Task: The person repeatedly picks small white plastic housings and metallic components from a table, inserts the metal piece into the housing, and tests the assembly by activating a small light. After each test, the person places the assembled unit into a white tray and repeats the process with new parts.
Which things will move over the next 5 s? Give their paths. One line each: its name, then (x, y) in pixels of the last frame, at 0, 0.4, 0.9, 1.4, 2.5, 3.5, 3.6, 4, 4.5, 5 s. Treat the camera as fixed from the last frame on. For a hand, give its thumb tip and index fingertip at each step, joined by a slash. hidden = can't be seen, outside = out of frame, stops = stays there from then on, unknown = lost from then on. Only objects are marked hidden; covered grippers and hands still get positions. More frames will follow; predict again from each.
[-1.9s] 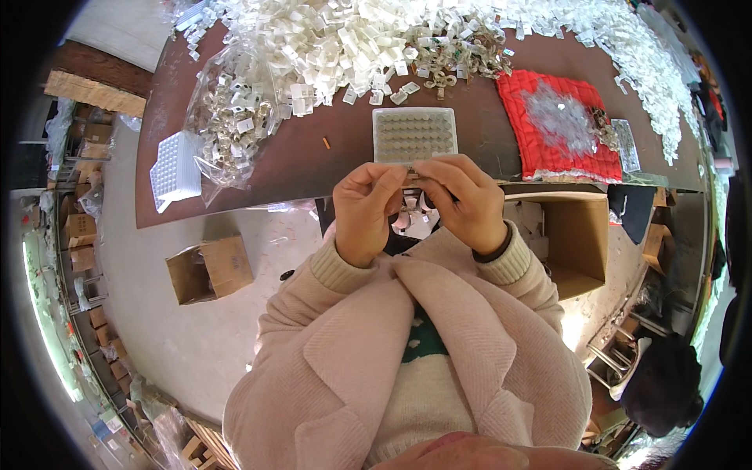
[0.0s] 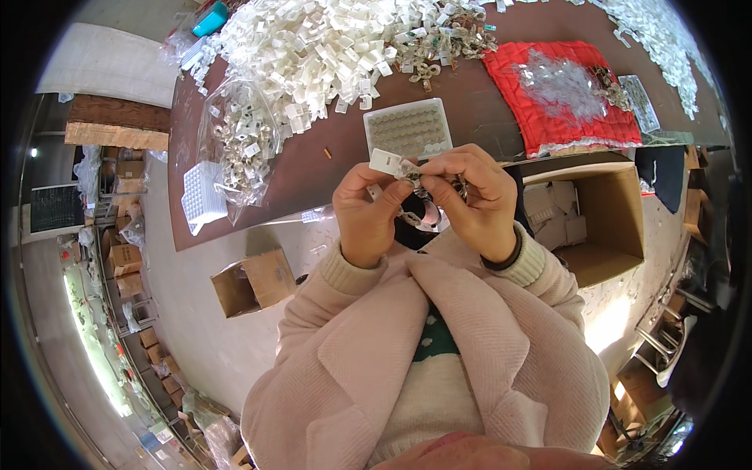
white plastic hinged battery housing: (391, 164) (381, 172) (374, 166) (366, 167) (364, 164) (355, 170) (357, 168) (365, 163) (372, 167) (369, 169)
coiled LED wire with circuit board: (423, 194) (416, 198) (416, 197) (405, 189) (397, 200) (371, 205) (372, 206) (381, 204) (386, 211) (385, 210)
left hand: (401, 185)/(394, 166) (396, 193)/(379, 180) (387, 189)/(368, 184) (376, 185)/(357, 180) (358, 181)/(355, 177) (347, 184)/(349, 180) (350, 183)/(350, 178) (366, 186)/(359, 178) (367, 185)/(367, 177) (367, 181)/(370, 180)
right hand: (428, 179)/(428, 167) (417, 199)/(410, 180) (405, 196)/(400, 178) (403, 198)/(399, 174) (383, 192)/(384, 172) (410, 155)/(399, 148) (409, 154)/(398, 148) (379, 179)/(370, 167) (384, 172)/(373, 164) (385, 186)/(369, 175)

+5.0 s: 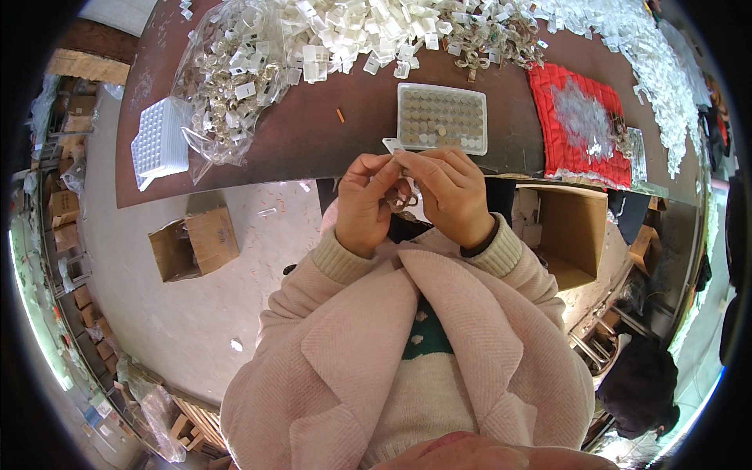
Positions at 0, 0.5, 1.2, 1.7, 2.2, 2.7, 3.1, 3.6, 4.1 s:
white plastic hinged battery housing: (392, 147) (383, 148) (398, 150) (399, 150) (406, 155) (409, 167) (402, 171) (390, 169) (417, 172)
coiled LED wire with circuit board: (402, 199) (392, 197) (402, 206) (405, 207) (401, 210) (401, 216) (401, 212) (386, 209) (417, 205)
left hand: (387, 161)/(390, 160) (373, 159)/(372, 157) (388, 169)/(388, 160) (388, 166)/(392, 160) (390, 169)/(397, 163) (394, 173)/(401, 167) (383, 165)/(389, 161) (366, 165)/(393, 154) (398, 155)/(414, 160)
right hand: (413, 173)/(405, 157) (426, 145)/(422, 134) (418, 169)/(416, 159) (416, 181)/(414, 164) (422, 176)/(420, 165) (417, 157)/(407, 146) (415, 186)/(411, 171) (411, 189)/(405, 167) (567, 147)/(572, 137)

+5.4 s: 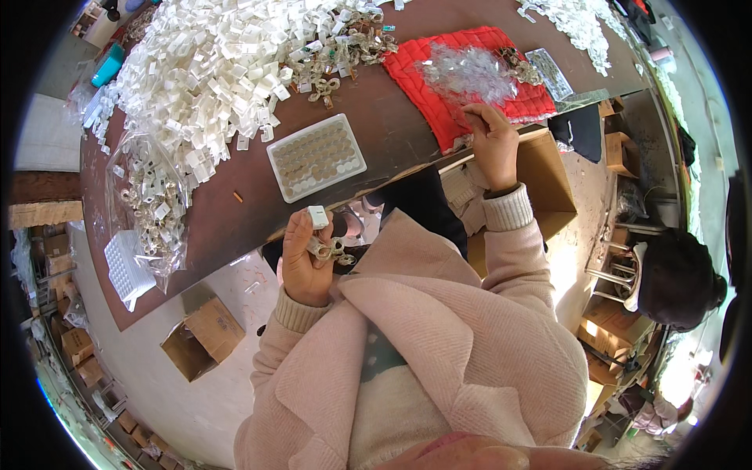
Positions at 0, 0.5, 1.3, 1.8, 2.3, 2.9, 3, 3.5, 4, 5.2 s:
white plastic hinged battery housing: (317, 217) (341, 213) (327, 231) (319, 217) (295, 219) hidden hidden hidden hidden hidden
coiled LED wire with circuit board: (329, 249) (344, 247) (327, 262) (328, 252) (309, 250) hidden hidden hidden hidden hidden
coiled LED wire with circuit board: hidden hidden hidden hidden (333, 72) (304, 210) (299, 201) (306, 191) (316, 187) (318, 206)
left hand: (295, 216)/(314, 212) (328, 216)/(329, 203) (318, 226)/(315, 215) (305, 215)/(310, 202) (288, 216)/(294, 206) (291, 213)/(283, 202) (285, 211)/(282, 202) (194, 194)/(190, 187) (227, 155)/(214, 148) (294, 222)/(284, 208)
right hand: (470, 117)/(468, 110) (376, 194)/(362, 188) (348, 229)/(318, 219) (341, 183)/(328, 174) (341, 71)/(328, 63) (310, 214)/(300, 194) (306, 210)/(297, 190) (318, 186)/(311, 181) (329, 183)/(322, 176) (314, 209)/(305, 200)

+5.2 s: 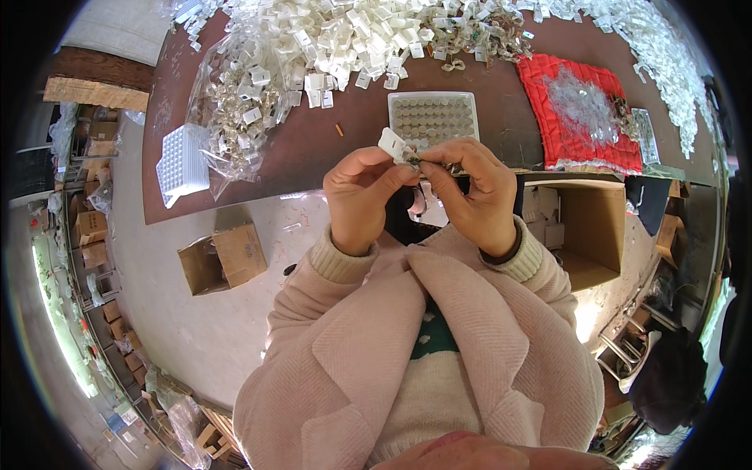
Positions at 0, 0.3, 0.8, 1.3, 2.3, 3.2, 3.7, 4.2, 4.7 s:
coiled LED wire with circuit board: (437, 167) (433, 170) (401, 166) (422, 173) (413, 168) (407, 165) (409, 167) (404, 170) (403, 194)
white plastic hinged battery housing: (397, 148) (398, 155) (384, 143) (381, 144) (373, 145) (368, 142) (366, 143) (365, 144) (389, 160)
left hand: (402, 173)/(398, 155) (404, 181)/(394, 162) (390, 171)/(376, 159) (387, 169)/(371, 159) (381, 167)/(363, 159) (363, 163)/(361, 157) (368, 164)/(353, 156) (365, 165)/(353, 157) (381, 178)/(379, 169)
right hand: (430, 168)/(429, 156) (426, 175)/(423, 162) (414, 186)/(405, 160) (416, 178)/(411, 154) (403, 177)/(411, 149) (392, 174)/(402, 140) (396, 171)/(411, 134) (393, 177)/(393, 147) (417, 192)/(411, 169)

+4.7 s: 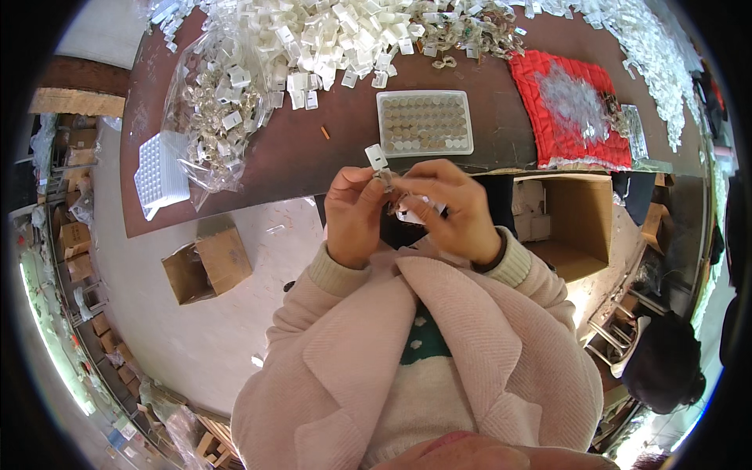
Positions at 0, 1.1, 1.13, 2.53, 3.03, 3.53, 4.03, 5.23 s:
coiled LED wire with circuit board: (396, 200) (399, 195) (400, 196) (385, 207) (388, 230) (380, 219) (409, 215) (412, 221)
white plastic hinged battery housing: (380, 163) (390, 152) (389, 152) (373, 159) (401, 181) (387, 188) (408, 184) (428, 193)
left hand: (371, 183)/(369, 173) (376, 176)/(381, 165) (376, 177)/(381, 165) (362, 180)/(365, 172) (380, 192)/(390, 184) (360, 180)/(380, 169) (385, 174)/(403, 173) (417, 195)/(416, 180)
right hand: (410, 198)/(404, 174) (411, 174)/(401, 163) (412, 174)/(402, 162) (394, 191)/(385, 175) (401, 172)/(396, 159) (403, 198)/(390, 192) (462, 192)/(459, 167) (450, 197)/(448, 181)

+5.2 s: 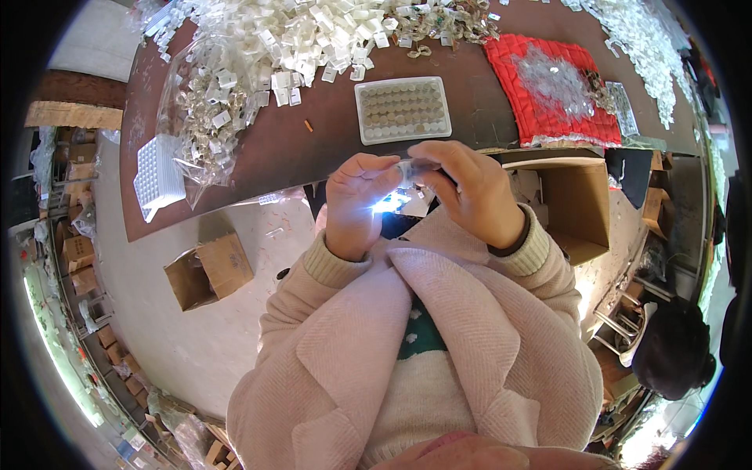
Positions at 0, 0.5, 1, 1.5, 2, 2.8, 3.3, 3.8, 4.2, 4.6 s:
coiled LED wire with circuit board: (391, 201) (396, 195) (371, 192) (372, 194) hidden hidden hidden hidden hidden hidden
white plastic hinged battery housing: (405, 173) (400, 174) (375, 171) (375, 174) hidden hidden hidden hidden hidden hidden
coiled LED wire with circuit board: hidden hidden hidden (454, 52) (396, 147) (390, 167) (395, 172) (396, 161) (423, 134) (441, 133)
white plastic hinged battery housing: hidden hidden hidden hidden hidden hidden hidden hidden (364, 67) (386, 93)
left hand: (394, 176)/(393, 161) (386, 171)/(391, 158) (369, 158)/(375, 160) (374, 158)/(379, 160) (388, 151)/(392, 128) (380, 169)/(377, 153) (384, 176)/(384, 157) (375, 153)/(377, 136) (366, 77)/(354, 77) (382, 112)/(378, 109)
right hand: (427, 175)/(422, 158) (427, 157)/(425, 145) (420, 58)/(420, 55) (445, 55)/(451, 54) (414, 156)/(407, 138) (405, 174)/(391, 157) (402, 178)/(397, 162) (410, 160)/(404, 146) (437, 142)/(434, 129) (440, 140)/(439, 126)

